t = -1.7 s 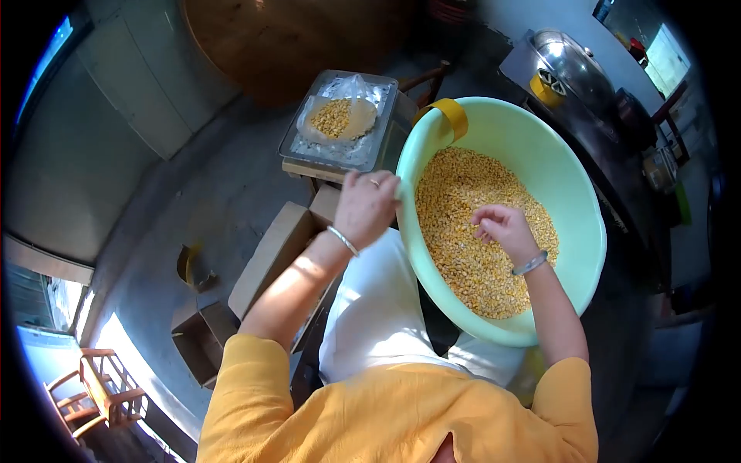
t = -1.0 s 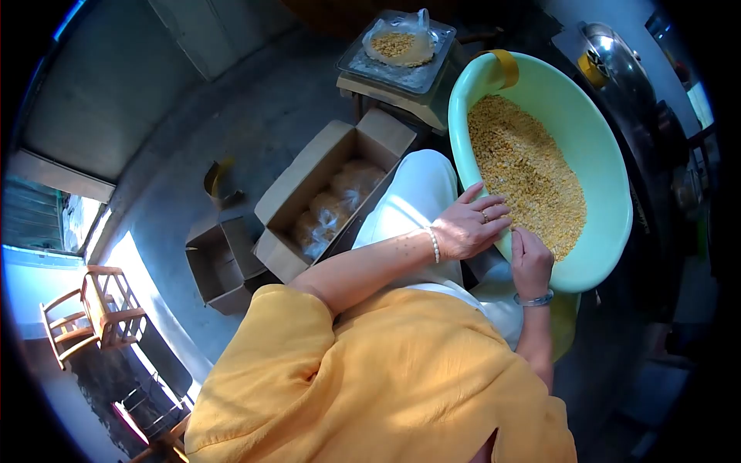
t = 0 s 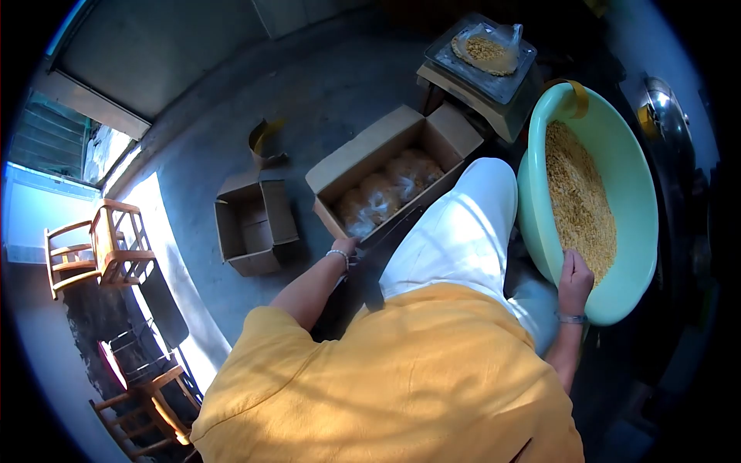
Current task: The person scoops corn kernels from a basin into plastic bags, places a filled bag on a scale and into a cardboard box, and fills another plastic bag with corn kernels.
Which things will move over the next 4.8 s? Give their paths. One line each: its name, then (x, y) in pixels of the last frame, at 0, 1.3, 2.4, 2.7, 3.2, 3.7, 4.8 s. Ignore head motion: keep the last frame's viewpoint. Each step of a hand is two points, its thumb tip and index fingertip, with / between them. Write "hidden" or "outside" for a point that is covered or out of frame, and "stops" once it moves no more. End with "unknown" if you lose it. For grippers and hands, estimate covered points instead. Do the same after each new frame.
long open cardboard box: (391, 179) (374, 174) (365, 176) stops
left hand: (358, 237)/(357, 250) (315, 224)/(317, 223) (330, 238)/(329, 239) (330, 238)/(330, 239) (361, 244)/(345, 262) (385, 219)/(381, 214) (413, 201)/(411, 200)

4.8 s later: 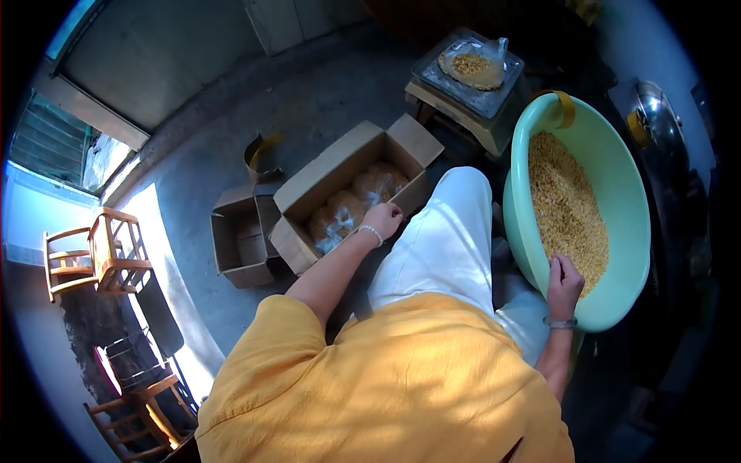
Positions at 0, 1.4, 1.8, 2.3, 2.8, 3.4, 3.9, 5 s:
mint green plastic basin of corn: (579, 210) (580, 212) (579, 212) (585, 213) (593, 214) (599, 209) (595, 194) (589, 193)
left hand: (399, 215)/(398, 214) (398, 217)/(396, 217) (396, 217)/(394, 218) (399, 215)/(397, 215) (436, 155)/(435, 154) (479, 80)/(483, 66) (480, 65)/(484, 63) (485, 57)/(474, 59)

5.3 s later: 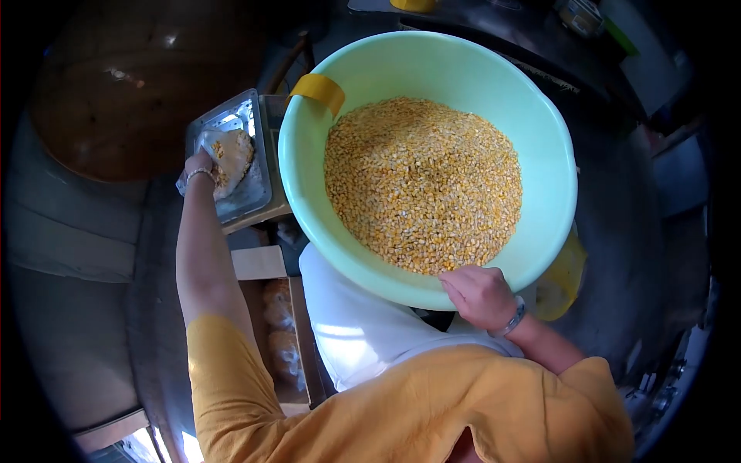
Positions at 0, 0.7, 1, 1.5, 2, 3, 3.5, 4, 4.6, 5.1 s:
mint green plastic basin of corn: (426, 169) (470, 190) (478, 192) (478, 195) (467, 198) (450, 196) (433, 195) (409, 188) (403, 186) (404, 182)
left hand: (203, 146)/(211, 155) (351, 168)/(350, 189) (380, 191)/(366, 199) (392, 231)/(382, 224) (391, 222)/(381, 216) (403, 218)/(399, 206) (409, 215)/(404, 203) (396, 209)/(396, 197) (200, 202)/(178, 199) (196, 153)/(205, 166)
right hand: (452, 285)/(454, 287) (456, 293)/(458, 294) (458, 293)/(459, 294) (460, 294)/(461, 297) (456, 296)/(459, 298) (452, 296)/(453, 295) (438, 324)/(438, 295) (435, 319)/(432, 291) stops

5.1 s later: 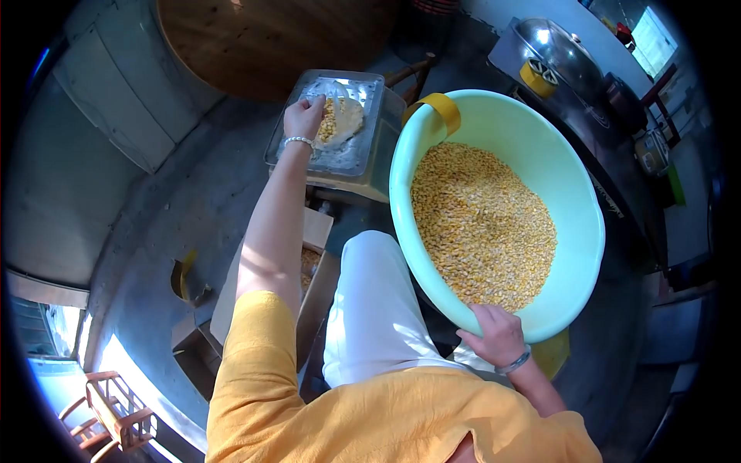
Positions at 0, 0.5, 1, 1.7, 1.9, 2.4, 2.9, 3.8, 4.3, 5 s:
mint green plastic basin of corn: (497, 215) (497, 215) (496, 216) (502, 216) (501, 214) (502, 216) (504, 220) (516, 231) stops
clear plastic bag of corn kernels: (337, 119) (339, 119) (339, 119) (338, 129) (337, 126) (334, 122) (337, 123) (486, 155) (481, 241) (490, 258)
left hand: (326, 96)/(321, 111) (340, 109)/(336, 115) (335, 91)/(335, 96) (332, 118)/(331, 119) (329, 116)/(328, 118) (324, 112)/(322, 115) (336, 95)/(331, 97) (539, 111)/(532, 92) (525, 222)/(516, 198) (525, 237)/(524, 235)
right hand: (464, 333)/(474, 307) (464, 333)/(475, 307) (477, 326)/(475, 302) (519, 328)/(511, 310) (511, 330)/(506, 306) (491, 331)/(488, 298) (474, 339)/(483, 299) (494, 330)/(503, 302) (500, 240)/(509, 209) (507, 214)/(501, 209)

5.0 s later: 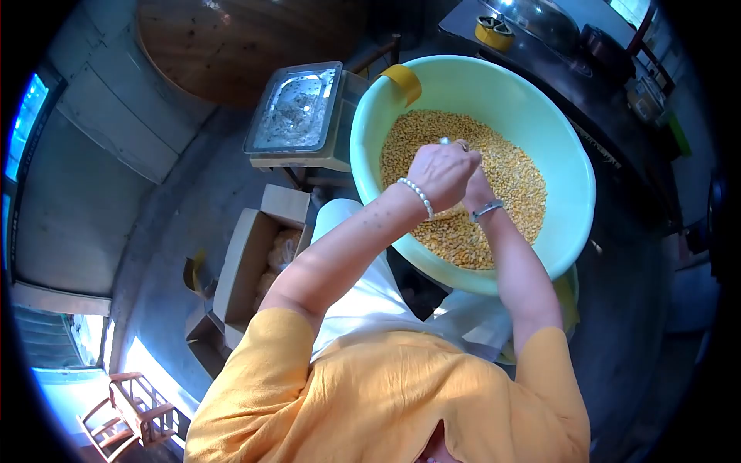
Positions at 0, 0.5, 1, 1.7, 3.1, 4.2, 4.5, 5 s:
clear plastic bag of corn kernels: (449, 206) (438, 203) stops
left hand: (462, 170)/(462, 168) (474, 164)/(473, 157) (439, 159)/(439, 155) (440, 175)/(441, 170) (421, 170)/(418, 168) (447, 163)/(450, 155) (451, 180)/(443, 176) (455, 186)/(457, 185)
right hand: (455, 157)/(447, 153) (439, 180)/(443, 187) (452, 159)/(441, 168) (457, 165)/(446, 171) (463, 176)/(468, 183) (453, 169)/(450, 171) stops

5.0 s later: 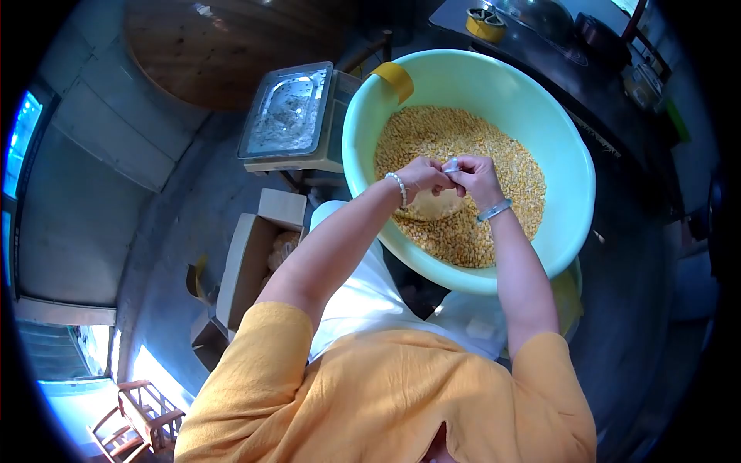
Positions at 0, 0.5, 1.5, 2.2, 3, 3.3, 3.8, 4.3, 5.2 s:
clear plastic bag of corn kernels: (433, 199) (436, 188) (226, 252) (267, 298) (287, 241) stops
left hand: (450, 186)/(453, 184) (450, 166)/(446, 166) (210, 216)/(213, 218) (254, 281)/(255, 282) (270, 227)/(271, 225) (271, 219)/(274, 217) (286, 237)/(287, 237) (293, 262)/(295, 259) (292, 274)/(298, 257)
right hand: (448, 171)/(445, 170) (484, 145)/(478, 143) (469, 158)/(462, 156) (464, 170)/(458, 168) (458, 180)/(453, 182) (454, 183)/(450, 185) (453, 186)/(450, 189) (452, 187)/(448, 189) (448, 188)/(443, 190)

